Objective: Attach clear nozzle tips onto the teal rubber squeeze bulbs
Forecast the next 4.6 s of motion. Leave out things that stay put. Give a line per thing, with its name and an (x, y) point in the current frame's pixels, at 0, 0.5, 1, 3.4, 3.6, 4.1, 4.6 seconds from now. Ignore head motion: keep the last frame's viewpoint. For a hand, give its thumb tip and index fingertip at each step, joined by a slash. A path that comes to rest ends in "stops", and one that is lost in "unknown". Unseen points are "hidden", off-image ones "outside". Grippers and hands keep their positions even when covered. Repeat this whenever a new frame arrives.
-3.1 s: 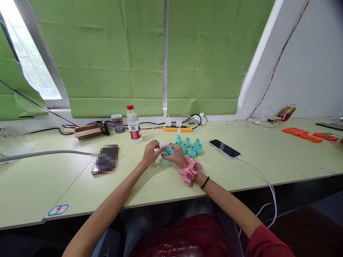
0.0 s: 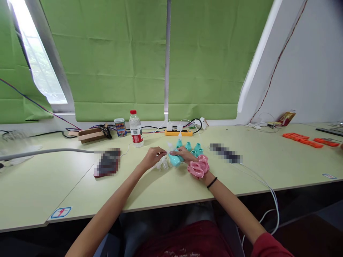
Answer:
teal rubber squeeze bulb: hidden (176, 158) (176, 160) (165, 154) (166, 152) hidden hidden
teal rubber squeeze bulb: hidden hidden hidden hidden (177, 150) (167, 159) (167, 159)
clear nozzle tip: hidden (172, 144) (172, 145) hidden (175, 142) (159, 156) (160, 155)
left hand: (166, 154)/(168, 154) (165, 149)/(167, 151) (159, 156)/(160, 157) (165, 146)/(162, 156) (161, 145)/(158, 158) (160, 154)/(159, 152) (160, 153)/(160, 152)

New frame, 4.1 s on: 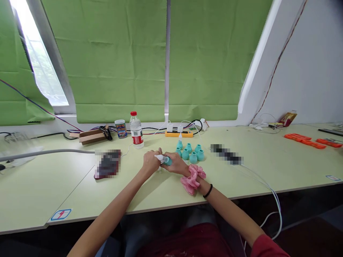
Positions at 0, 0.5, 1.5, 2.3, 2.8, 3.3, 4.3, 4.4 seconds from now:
teal rubber squeeze bulb: (168, 161) (168, 160) (171, 157) (172, 156) stops
clear nozzle tip: (160, 157) (160, 157) (166, 152) (168, 154) (170, 151) stops
left hand: (160, 155)/(160, 154) (160, 155)/(161, 154) (153, 148)/(153, 150) (152, 146)/(150, 150) (162, 152)/(163, 149) (169, 154)/(169, 156) stops
right hand: (161, 164)/(162, 160) (160, 163)/(161, 165) (163, 159)/(165, 158) (165, 156)/(163, 153) (165, 155)/(164, 154) (165, 156)/(167, 159) (167, 153)/(168, 151) (168, 153)/(167, 153)

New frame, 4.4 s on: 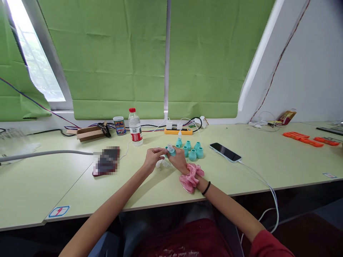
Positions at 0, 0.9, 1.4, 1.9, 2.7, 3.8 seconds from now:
teal rubber squeeze bulb: (173, 152) (173, 152) (173, 153) (179, 148) (174, 148) (166, 151)
clear nozzle tip: (170, 148) (170, 149) (170, 149) (178, 142) (172, 145) hidden
left hand: (167, 151)/(167, 151) (168, 152)/(169, 151) (169, 152)/(168, 152) (161, 147)/(162, 150) (166, 153)/(165, 145) (167, 145)/(159, 151)
right hand: (167, 150)/(166, 150) (166, 151)/(166, 152) (167, 151)/(168, 150) (175, 152)/(176, 159) (167, 146)/(166, 142) (162, 153)/(163, 157)

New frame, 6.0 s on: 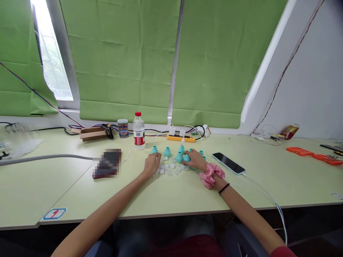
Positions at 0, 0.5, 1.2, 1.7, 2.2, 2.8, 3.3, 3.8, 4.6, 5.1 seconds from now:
teal rubber squeeze bulb: (182, 148) (182, 148) (171, 164) (175, 162) stops
clear nozzle tip: (183, 141) (183, 141) (165, 162) (169, 158) (170, 158) stops
left hand: (160, 154)/(162, 156) (159, 154)/(162, 158) (161, 153)/(159, 162) (159, 148)/(157, 160) (167, 158)/(168, 154) (167, 157)/(167, 154) (168, 157)/(169, 158) stops
right hand: (183, 162)/(184, 155) (180, 141)/(183, 144) (164, 165)/(165, 163) (166, 161)/(167, 158) (171, 161)/(172, 153) (169, 159)/(170, 156) stops

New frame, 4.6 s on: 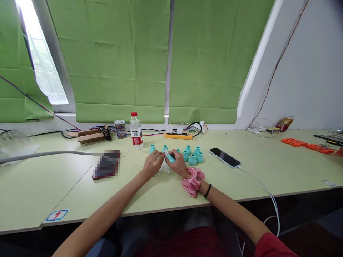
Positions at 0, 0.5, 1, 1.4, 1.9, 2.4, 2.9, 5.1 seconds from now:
teal rubber squeeze bulb: (171, 158) (171, 158) (171, 158) (172, 157) (172, 156) (174, 161) (168, 160) (176, 153)
left hand: (165, 157)/(167, 156) (164, 156)/(167, 157) (164, 156)/(165, 157) (166, 156)/(164, 154) (163, 155)/(164, 152) (160, 155)/(161, 154) (157, 154)/(161, 154) (162, 162)/(165, 157)

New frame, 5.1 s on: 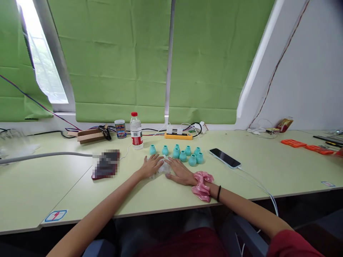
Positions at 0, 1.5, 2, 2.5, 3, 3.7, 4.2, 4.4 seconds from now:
pile of clear nozzle tips: (162, 168) (158, 168) (156, 167) (157, 165) (158, 161) stops
left hand: (163, 162)/(165, 158) (158, 163)/(160, 155) (155, 156)/(158, 152) (160, 161)/(161, 151) (156, 160)/(156, 157) (155, 161)/(159, 160) (160, 162)/(162, 163) (158, 161)/(161, 163)

